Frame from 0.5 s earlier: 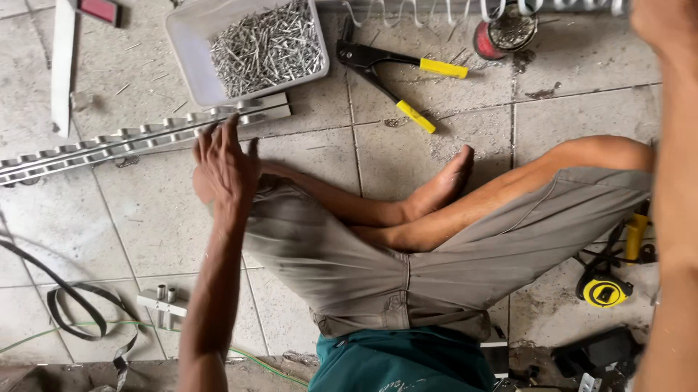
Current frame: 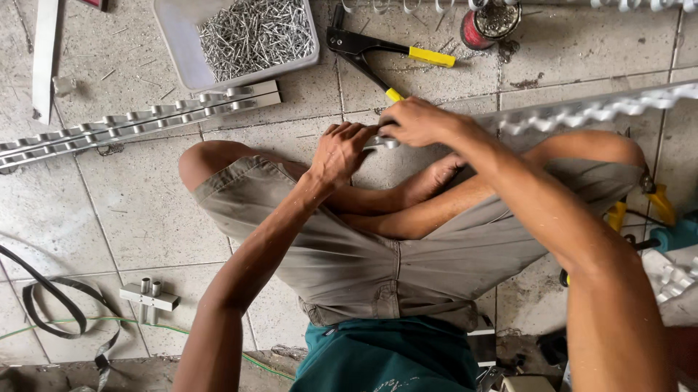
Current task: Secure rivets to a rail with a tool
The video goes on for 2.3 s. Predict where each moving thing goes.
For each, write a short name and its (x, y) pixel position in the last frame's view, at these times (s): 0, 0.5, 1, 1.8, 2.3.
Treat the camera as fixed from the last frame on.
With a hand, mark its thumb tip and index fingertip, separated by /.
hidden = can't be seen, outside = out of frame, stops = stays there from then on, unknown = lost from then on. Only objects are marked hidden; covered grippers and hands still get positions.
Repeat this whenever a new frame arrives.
black rivet gun with yellow handles: (373, 54) (378, 51) (337, 109) (204, 179) (286, 148)
long wavy metal strip: (562, 115) (483, 111) (486, 105) stops
left hand: (372, 148)/(373, 130) (268, 123)/(281, 117) (321, 165)/(303, 105) (237, 177)/(225, 191) (290, 168)/(269, 164)
right hand: (385, 131)/(387, 136) (369, 71)/(373, 61) (350, 137)/(352, 106) (272, 41)/(272, 41) unknown

